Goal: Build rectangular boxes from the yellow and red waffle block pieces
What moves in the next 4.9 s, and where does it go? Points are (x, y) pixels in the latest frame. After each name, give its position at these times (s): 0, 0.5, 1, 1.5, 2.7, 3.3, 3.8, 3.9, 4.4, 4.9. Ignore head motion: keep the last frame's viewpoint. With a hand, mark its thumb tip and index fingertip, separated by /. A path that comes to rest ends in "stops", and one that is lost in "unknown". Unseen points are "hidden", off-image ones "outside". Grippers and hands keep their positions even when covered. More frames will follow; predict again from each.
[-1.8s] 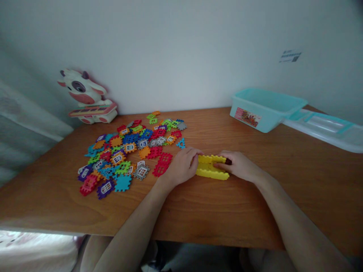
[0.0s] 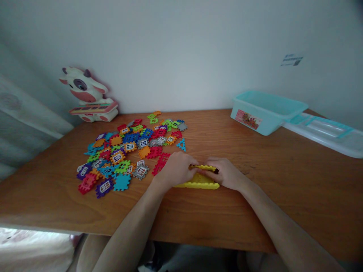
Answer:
yellow waffle block box: (200, 177) (200, 173) (205, 167) (207, 160) (204, 165) (204, 165) (200, 164) (200, 164) (200, 161) (209, 160)
left hand: (196, 167)/(199, 171) (203, 176)/(203, 164) (201, 173)/(203, 157) (202, 165)/(204, 149) (216, 185)/(211, 153) (214, 183)/(215, 151) (212, 180)/(213, 149) (211, 182)/(210, 147) (202, 167)/(198, 146) (202, 171)/(197, 148)
right hand: (200, 171)/(203, 175) (200, 169)/(204, 173) (206, 162)/(203, 161) (211, 157)/(207, 148) (215, 158)/(208, 156) (219, 158)/(208, 157) (217, 158)/(207, 156) (217, 157)/(208, 154) (220, 162)/(208, 153) (229, 160)/(224, 154)

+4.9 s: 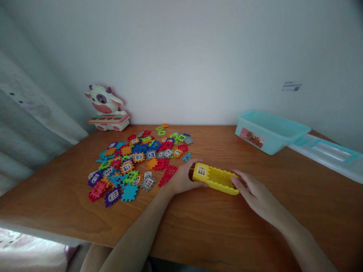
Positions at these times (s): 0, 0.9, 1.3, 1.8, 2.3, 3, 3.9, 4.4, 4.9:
yellow waffle block box: (216, 178) (235, 175) (231, 148) (232, 149) (232, 149) (230, 149) (235, 149) stops
teal plastic storage bin: (271, 131) (271, 131) (271, 131) (268, 132) (289, 137) (274, 141) stops
clear bin lid with teal handle: (330, 155) (330, 155) (330, 155) (330, 155) (327, 155) hidden hidden hidden (319, 158)
red waffle tile: (171, 171) (171, 171) (171, 171) (171, 171) (171, 171) (171, 171) (176, 170) (191, 174) (193, 173)
red waffle tile: (164, 181) (164, 181) (164, 181) (164, 181) (164, 181) (164, 181) (168, 178) (198, 178) (206, 175)
left hand: (208, 187)/(203, 163) (212, 174)/(211, 168) (211, 174)/(211, 172) (213, 176)/(213, 177) (214, 179)/(214, 180) (205, 179)/(209, 177) (192, 174)/(192, 171) (199, 183)/(198, 174) (202, 183)/(200, 169)
right hand: (235, 178)/(230, 172) (242, 186)/(252, 174) (232, 156)/(241, 148) (273, 142)/(278, 135) (274, 139)/(274, 136) (227, 158)/(234, 148) unknown

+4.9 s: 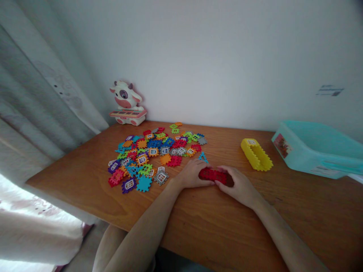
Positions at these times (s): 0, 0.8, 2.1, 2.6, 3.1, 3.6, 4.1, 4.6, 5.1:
red waffle tile: (206, 174) (208, 161) (219, 163) (224, 163) (224, 163) (223, 164) (224, 163) (221, 169) (217, 167)
red waffle tile: (221, 178) (230, 165) (220, 168) (223, 166) (223, 166) (222, 167) (223, 167) (222, 172) (223, 171)
red waffle tile: (177, 160) (177, 160) (177, 160) (176, 158) (186, 162) (197, 166) (221, 186) (224, 192) (224, 192)
left hand: (214, 185)/(213, 170) (209, 164)/(209, 158) (216, 168)/(214, 166) (186, 163)/(181, 158) (201, 172)/(202, 168) (202, 169)/(188, 160) (229, 197)/(216, 178) (218, 178)/(222, 159) (220, 175)/(218, 160)
right hand: (218, 181)/(217, 168) (229, 164)/(230, 158) (220, 171)/(217, 169) (223, 167)/(222, 167) (223, 168)/(223, 167) (224, 169)/(224, 169) (223, 168)/(223, 167) (220, 173)/(221, 176) (221, 172)/(218, 172)

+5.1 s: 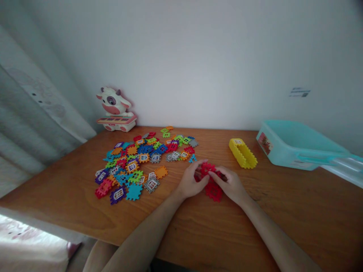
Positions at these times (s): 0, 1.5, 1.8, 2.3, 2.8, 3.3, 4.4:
red waffle tile: (206, 168) (202, 168) (202, 168) (192, 161) (194, 162) (193, 162) (197, 166)
red waffle tile: (212, 172) (215, 169) (215, 170) (205, 160) (207, 163) (206, 162) (211, 167)
red waffle tile: (214, 192) (214, 192) (214, 192) (215, 191) (216, 189) (223, 187) (222, 176)
left hand: (209, 175)/(207, 161) (211, 170)/(208, 169) (210, 170)/(209, 171) (199, 160)/(197, 161) (202, 162)/(198, 163) (201, 162)/(197, 163) (207, 168)/(206, 166)
right hand: (210, 173)/(208, 173) (212, 169)/(213, 165) (210, 170)/(212, 165) (208, 194)/(211, 181) (210, 195)/(211, 182) (212, 183)/(214, 179) (217, 167)/(214, 166)

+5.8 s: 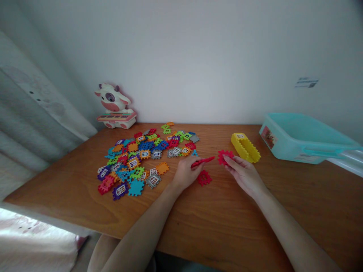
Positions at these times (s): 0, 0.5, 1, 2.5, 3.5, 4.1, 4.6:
red waffle tile: (197, 163) (213, 183) (218, 183) (214, 178) stops
red waffle tile: (209, 159) (225, 184) (232, 182) (232, 179) (232, 180) stops
red waffle tile: (226, 157) (227, 159) (227, 163) (221, 182) (221, 182) (222, 184) (221, 180)
left hand: (205, 166)/(207, 162) (216, 187)/(224, 189) (218, 195)/(220, 178) (213, 182)/(218, 183) (213, 182)/(218, 182) (214, 190)/(219, 181) (216, 186)/(216, 182)
right hand: (226, 158)/(223, 156) (225, 160)/(224, 156) (223, 164)/(224, 160) (220, 181)/(218, 183) (220, 182)/(219, 184) (220, 186)/(219, 187) (221, 184)/(217, 183)

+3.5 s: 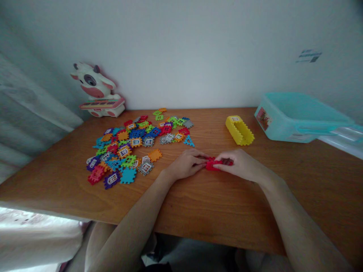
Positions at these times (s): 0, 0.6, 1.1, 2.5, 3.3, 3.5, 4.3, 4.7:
red waffle tile: (225, 162) (226, 163) (223, 164) (221, 165) (226, 170) (215, 174) (204, 172) (200, 172)
red waffle tile: (214, 165) (215, 166) (215, 163) (212, 165) (211, 165) (202, 160) (200, 155) (202, 154)
red waffle tile: hidden hidden hidden (205, 151) (220, 147) (217, 150) (216, 147) (215, 151)
left hand: (206, 165)/(211, 165) (207, 173)/(212, 164) (209, 169)/(209, 165) (202, 143)/(203, 151) (205, 166)/(207, 165) (200, 162)/(202, 156) (200, 160)/(203, 160) (203, 156)/(202, 158)
right hand: (213, 165)/(212, 167) (213, 168)/(212, 169) (214, 167)/(211, 166) (211, 152)/(211, 138) (219, 145)/(221, 148) (215, 148)/(218, 151) (214, 148)/(219, 150) (212, 153)/(211, 149)

